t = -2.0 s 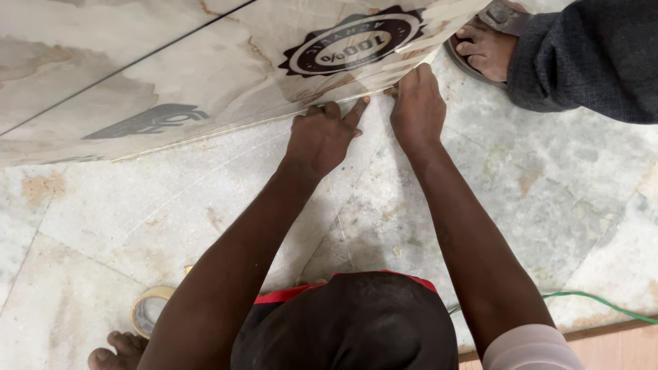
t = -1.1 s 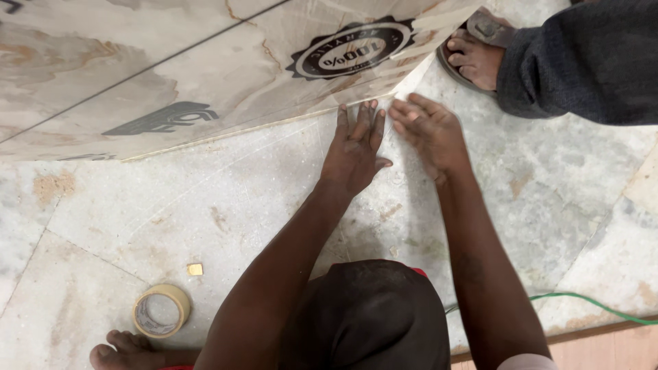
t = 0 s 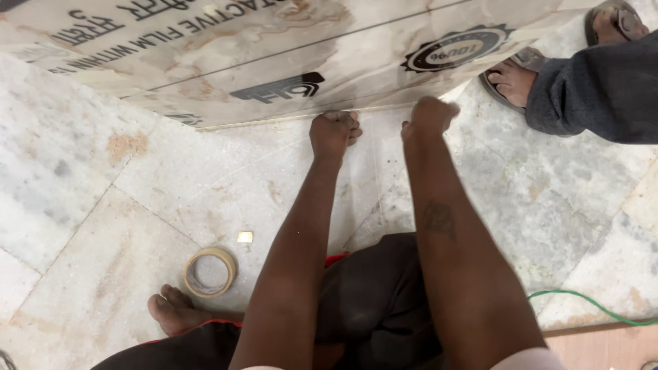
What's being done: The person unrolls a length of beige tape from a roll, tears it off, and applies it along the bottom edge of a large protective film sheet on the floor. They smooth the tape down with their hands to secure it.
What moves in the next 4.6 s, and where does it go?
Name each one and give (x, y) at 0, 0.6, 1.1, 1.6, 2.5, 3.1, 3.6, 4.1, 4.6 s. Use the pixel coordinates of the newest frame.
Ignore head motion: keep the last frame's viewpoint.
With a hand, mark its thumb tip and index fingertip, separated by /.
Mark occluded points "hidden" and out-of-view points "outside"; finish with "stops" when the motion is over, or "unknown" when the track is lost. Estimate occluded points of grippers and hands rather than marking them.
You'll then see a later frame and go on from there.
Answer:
left hand: (354, 114)/(356, 118) (337, 111)/(336, 117) (322, 120)/(323, 138) (311, 120)/(294, 138) (289, 149)/(287, 127) (223, 142)/(171, 128) (239, 124)/(175, 105) (239, 138)/(190, 125) (326, 151)/(305, 121)
right hand: (428, 98)/(421, 93) (361, 125)/(366, 107) (351, 125)/(351, 126) (316, 116)/(329, 132) (299, 137)/(292, 116) (285, 138)/(310, 146) (254, 124)/(284, 133) (371, 115)/(375, 110) (398, 112)/(397, 99)

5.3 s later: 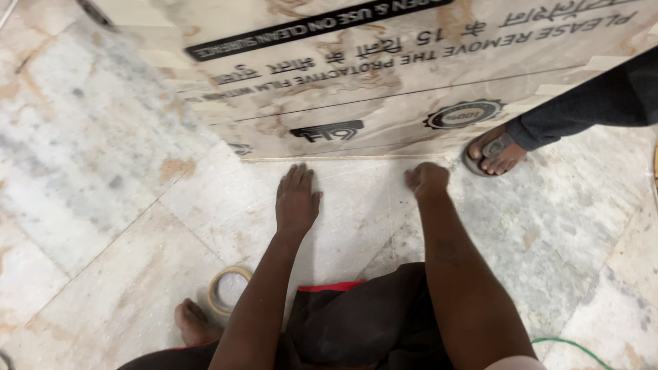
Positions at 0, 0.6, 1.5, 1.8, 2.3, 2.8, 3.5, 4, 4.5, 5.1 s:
left hand: (319, 193)/(310, 170) (252, 150)/(234, 130) (227, 230)/(212, 214) (234, 201)/(221, 207) (274, 136)/(271, 139) (240, 180)/(243, 180) (227, 200)/(223, 208) (215, 198)/(216, 204) (260, 155)/(261, 147) (240, 161)/(244, 154)
right hand: (416, 161)/(415, 161) (328, 96)/(319, 53) (314, 119)/(287, 88) (299, 134)/(261, 116) unknown

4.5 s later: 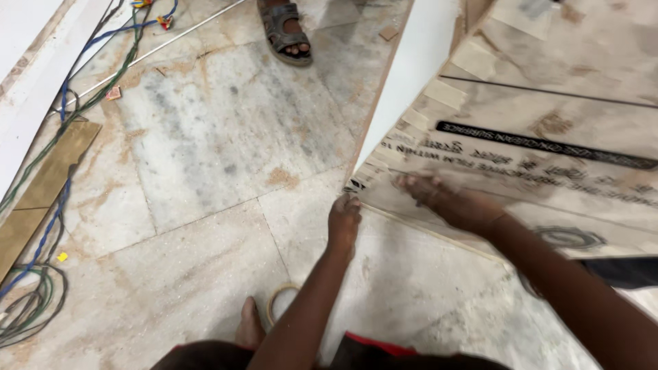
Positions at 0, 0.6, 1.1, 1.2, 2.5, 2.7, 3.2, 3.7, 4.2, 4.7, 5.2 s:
left hand: (360, 201)/(359, 194) (339, 199)/(339, 192) (349, 205)/(355, 196) (349, 205)/(355, 196) (586, 198)/(651, 177) (493, 214)/(532, 204) (494, 210)/(536, 207) (571, 243)/(596, 238) (528, 264)/(570, 259) (515, 263)/(560, 263) (505, 263)/(535, 255)
right hand: (426, 204)/(406, 180) (405, 220)/(382, 203) (399, 224)/(381, 208) (399, 226)/(381, 209) (640, 205)/outside (503, 222)/(537, 200) (564, 219)/(566, 193) (584, 224)/(634, 221) (528, 233)/(560, 240) (533, 252)/(563, 267) (523, 266)/(561, 277)

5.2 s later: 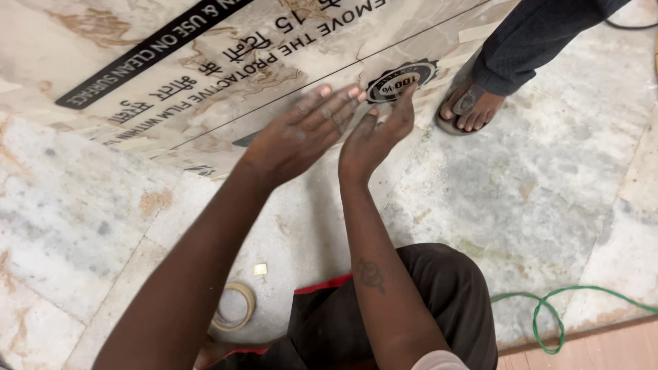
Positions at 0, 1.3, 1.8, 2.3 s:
left hand: (331, 135)/(350, 105) (263, 159)/(283, 143) (220, 167)/(230, 139) outside
right hand: (377, 115)/(417, 99) (320, 125)/(323, 126) (262, 117)/(249, 121) outside

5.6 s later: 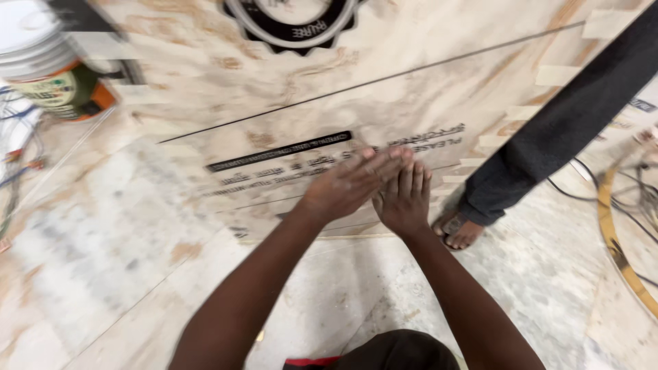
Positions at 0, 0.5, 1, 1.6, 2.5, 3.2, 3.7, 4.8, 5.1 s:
right hand: (374, 190)/(396, 163) outside (305, 77)/(326, 36) (297, 212)/(287, 187) (268, 211)/(243, 185) (265, 254)/(242, 248) (272, 252)/(246, 249) (259, 268)/(260, 261) (261, 268)/(263, 261)

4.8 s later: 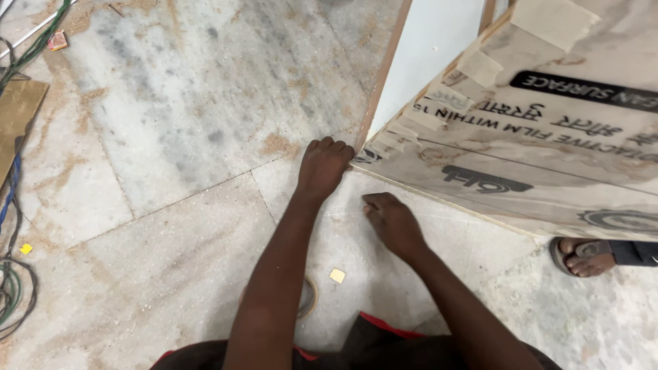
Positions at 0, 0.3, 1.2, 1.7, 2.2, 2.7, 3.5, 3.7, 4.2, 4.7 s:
left hand: (349, 166)/(348, 158) (343, 165)/(341, 160) (346, 176)/(346, 165) (335, 168)/(326, 151) (400, 196)/(397, 192) (398, 199)/(381, 187) (501, 244)/(499, 234) (501, 239)/(503, 234) (509, 244)/(508, 229) (494, 237)/(498, 234)
right hand: (368, 209)/(367, 200) (367, 208)/(367, 200) (366, 222)/(367, 206) (388, 209)/(387, 197) (494, 235)/(494, 234) (521, 253)/(519, 242) (510, 252)/(515, 239) (508, 251)/(512, 237) (514, 250)/(515, 238) (514, 248)/(519, 251)

